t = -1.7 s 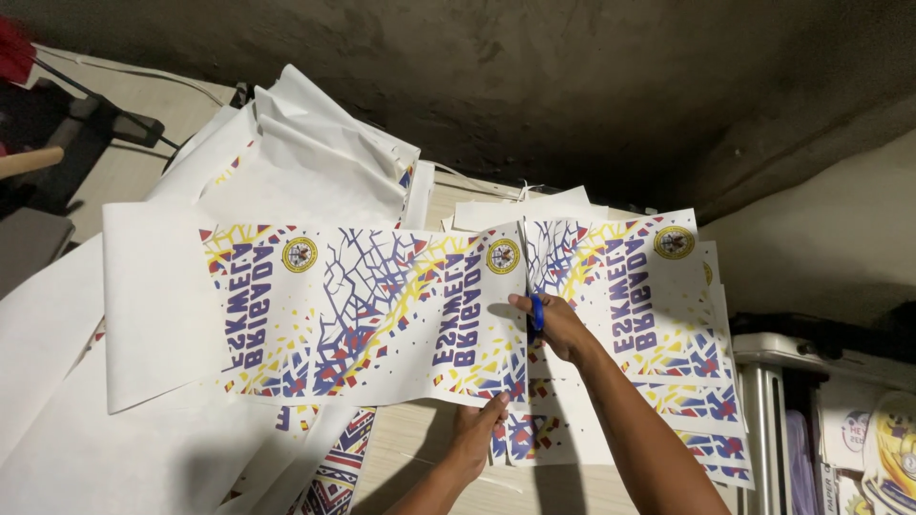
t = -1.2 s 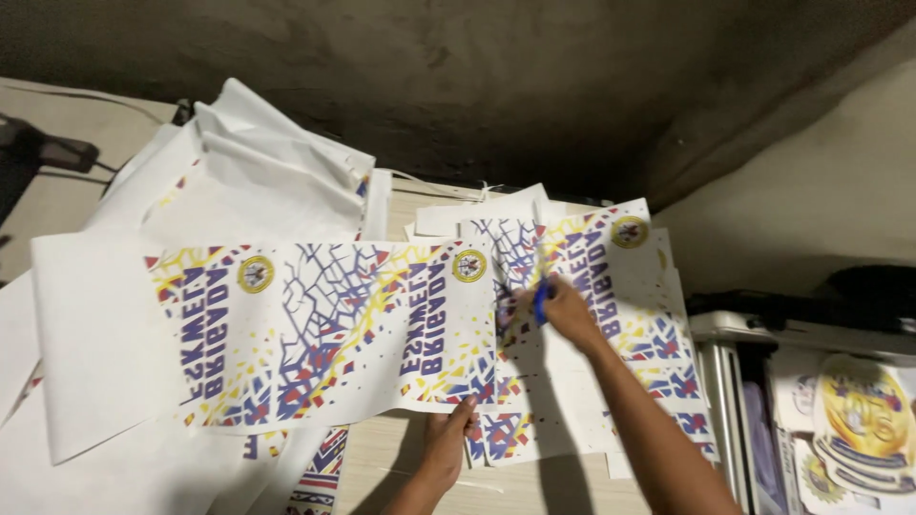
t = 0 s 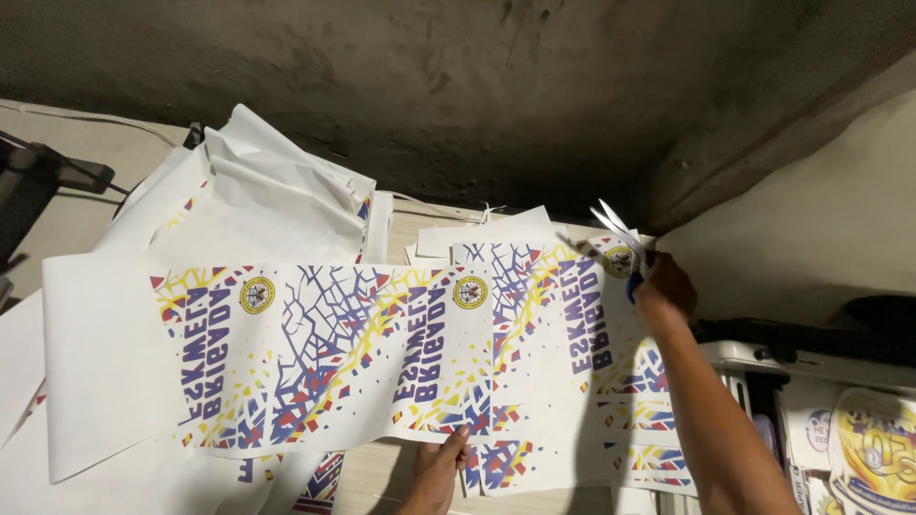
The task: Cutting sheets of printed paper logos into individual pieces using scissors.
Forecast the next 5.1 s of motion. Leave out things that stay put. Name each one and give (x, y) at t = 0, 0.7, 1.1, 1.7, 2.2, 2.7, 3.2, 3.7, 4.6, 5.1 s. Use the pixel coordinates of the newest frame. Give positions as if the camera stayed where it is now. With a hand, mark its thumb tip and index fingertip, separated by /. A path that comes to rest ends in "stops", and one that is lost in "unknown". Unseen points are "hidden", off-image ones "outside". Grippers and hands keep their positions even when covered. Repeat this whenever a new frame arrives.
blue-handled scissors: (631, 255) (546, 323) (667, 291) (466, 498) (456, 482) (454, 469) (449, 456) (453, 433) (457, 393) (454, 372)
printed logo paper strip: (279, 358) (325, 361) (435, 339) (424, 344) (424, 348) (423, 356) (423, 361) (421, 363) (357, 394) (356, 392)
printed logo sheet: (575, 322) (596, 355) stops
left hand: (467, 425)/(465, 425) (412, 416)/(426, 407) (389, 415)/(395, 402) (431, 414)/(429, 404) (428, 418)/(426, 407) (428, 430)/(428, 432) (428, 438)/(430, 441) (432, 441)/(435, 446) (441, 467)/(437, 453) (441, 467)/(436, 454)
right hand: (637, 268)/(653, 268) (548, 343)/(545, 333) (661, 339)/(667, 327) (453, 510)/outside (439, 494)/(454, 509) (436, 474)/(450, 489) (431, 467)/(443, 481) (433, 441)/(442, 455) (432, 399)/(436, 402) (430, 379)/(436, 383)

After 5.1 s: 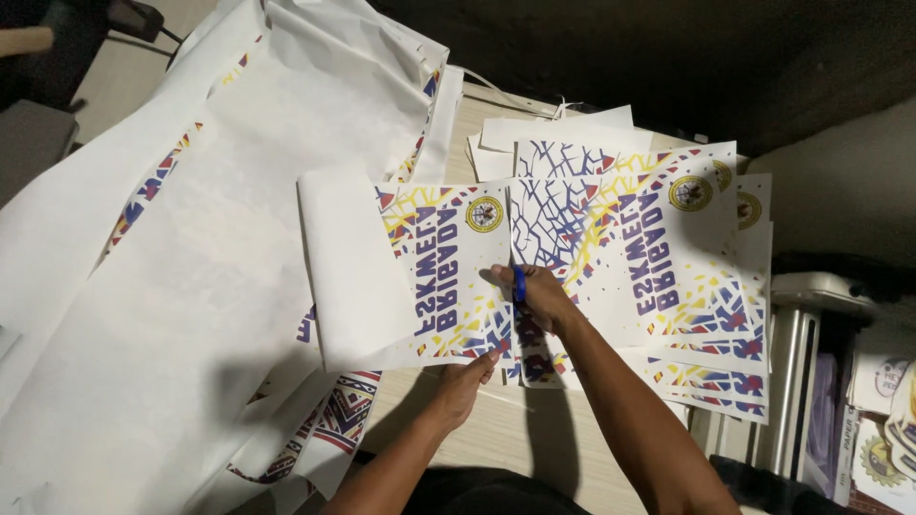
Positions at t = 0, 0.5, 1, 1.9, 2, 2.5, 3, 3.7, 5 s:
blue-handled scissors: (517, 267) (514, 262) (642, 217) (523, 432) (503, 426) (479, 402) (481, 399) (482, 362) (470, 308)
printed logo paper strip: (418, 275) (419, 276) (529, 242) (540, 261) (541, 261) (537, 262) (533, 267) (539, 275) (541, 272)
left hand: (496, 353)/(490, 342) (494, 357)/(489, 346) (439, 338)/(437, 325) (443, 330)/(443, 322) (449, 336)/(438, 317) (446, 340)/(436, 321) (450, 350)/(451, 351) (451, 362)/(452, 362) (452, 368)/(450, 365)
right hand: (494, 270)/(495, 278) (487, 268)/(490, 273) (606, 250)/(611, 255) (516, 447)/(524, 458) (492, 435)/(500, 452) (465, 406)/(471, 424) (465, 406)/(476, 421) (463, 366)/(465, 383) (450, 314)/(455, 326)

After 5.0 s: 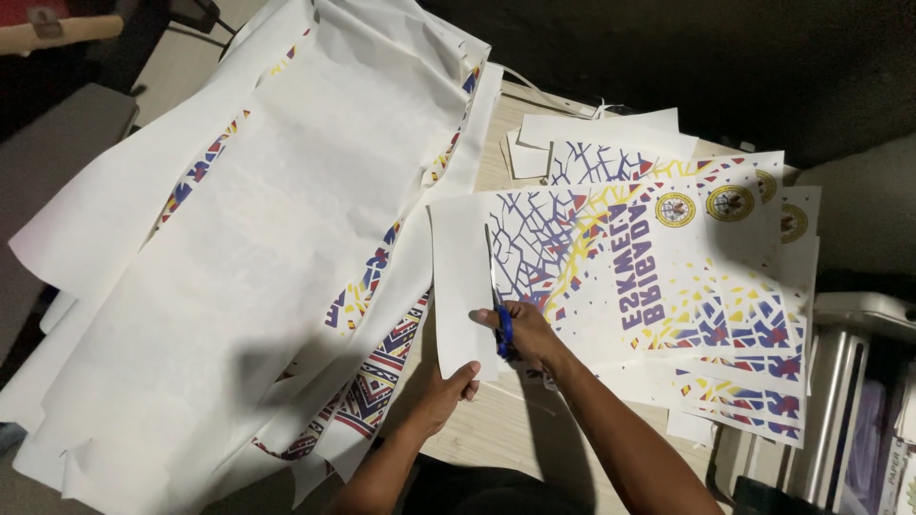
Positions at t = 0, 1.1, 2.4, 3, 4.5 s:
blue-handled scissors: (499, 306) (501, 278) (701, 343) (739, 332) (185, 419)
printed logo paper strip: (572, 275) (604, 272) stops
blank white paper offcut: (462, 286) (455, 292) (573, 129) (573, 114) (573, 114)
left hand: (478, 364)/(475, 361) (469, 370)/(466, 367) (561, 135)/(549, 132) (549, 294)/(547, 260) (158, 466)/(135, 469)
right hand: (479, 311)/(482, 323) (482, 285)/(493, 298) (679, 358)/(693, 361) (720, 366)/(739, 347) (239, 419)/(206, 397)

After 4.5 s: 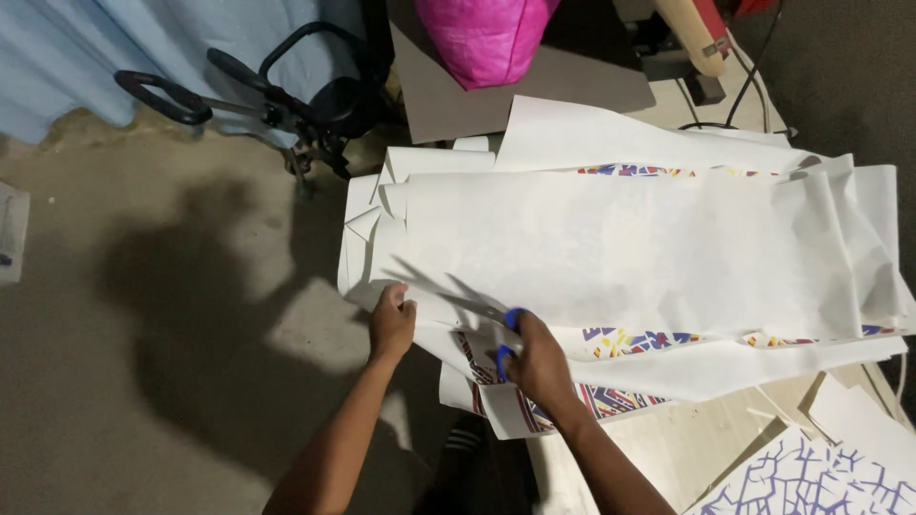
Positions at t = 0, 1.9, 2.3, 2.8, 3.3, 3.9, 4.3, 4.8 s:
blue-handled scissors: (490, 315) hidden outside outside outside outside outside outside
long printed logo paper strip: (615, 250) (842, 365) (772, 404) (725, 408) (715, 401) (707, 390) (737, 423) (715, 378)
left hand: (416, 302)/(405, 287) (746, 211)/(735, 192) outside outside (653, 435)/(698, 447) outside (655, 451)/(708, 458) (631, 397)/(679, 406)

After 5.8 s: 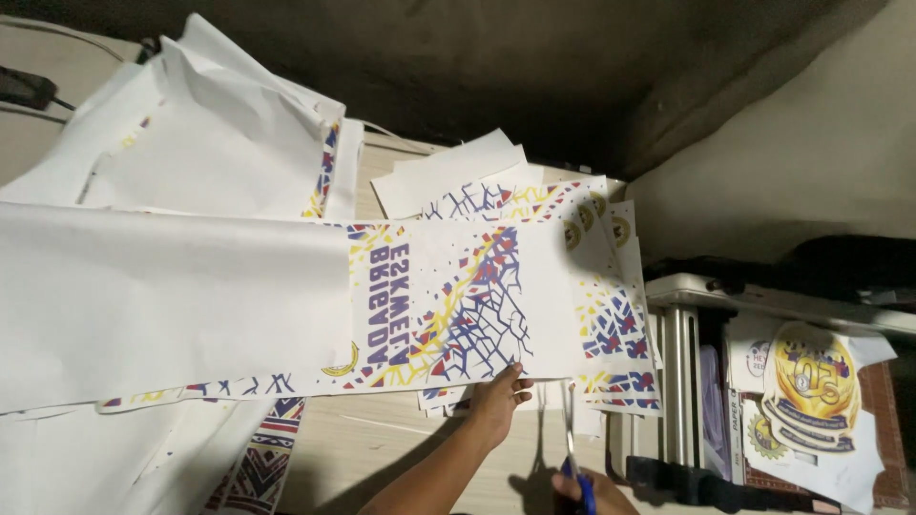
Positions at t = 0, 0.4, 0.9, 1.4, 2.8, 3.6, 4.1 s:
blue-handled scissors: (571, 461) (542, 443) (539, 442) (539, 415) (539, 359) (540, 302) (559, 271)
left hand: (517, 365)/(519, 366) (521, 375)/(514, 365) (517, 377)/(513, 374) (516, 380)/(514, 388) (519, 386)/(515, 393) (522, 394)/(519, 399) (515, 384)/(513, 396)
right hand: (557, 466)/(562, 479) (523, 449)/(530, 469) (520, 446)/(527, 460) (519, 417)/(529, 435) (515, 355)/(525, 370) (516, 301)/(520, 314) (542, 280)/(554, 283)

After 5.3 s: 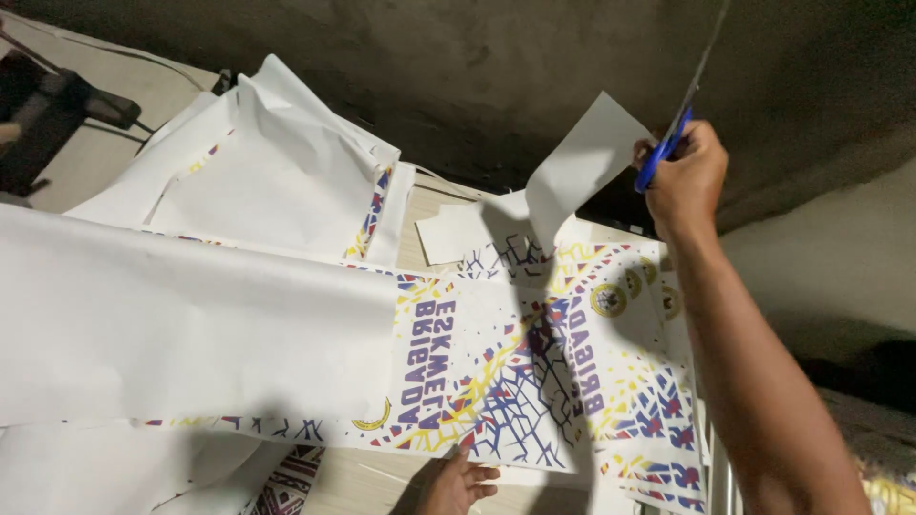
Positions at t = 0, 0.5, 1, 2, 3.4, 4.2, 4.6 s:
blue-handled scissors: (683, 117) (635, 181) (594, 339) (672, 386) (712, 380) outside outside
long printed logo paper strip: (301, 343) (296, 344) (296, 358) (356, 365) (379, 332) (369, 335) (370, 339)
blank white paper offcut: (584, 164) (519, 190) (505, 229) stops
left hand: (466, 448)/(480, 448) (441, 431)/(460, 435) (445, 438)/(465, 440) (332, 295)/(345, 264) (418, 483)/(425, 492) (439, 447)/(443, 446) (437, 455)/(439, 446)
right hand: (640, 143)/(658, 144) (601, 184)/(613, 180) (567, 346)/(584, 355) (639, 397)/(655, 390) (698, 410)/(716, 403) outside outside

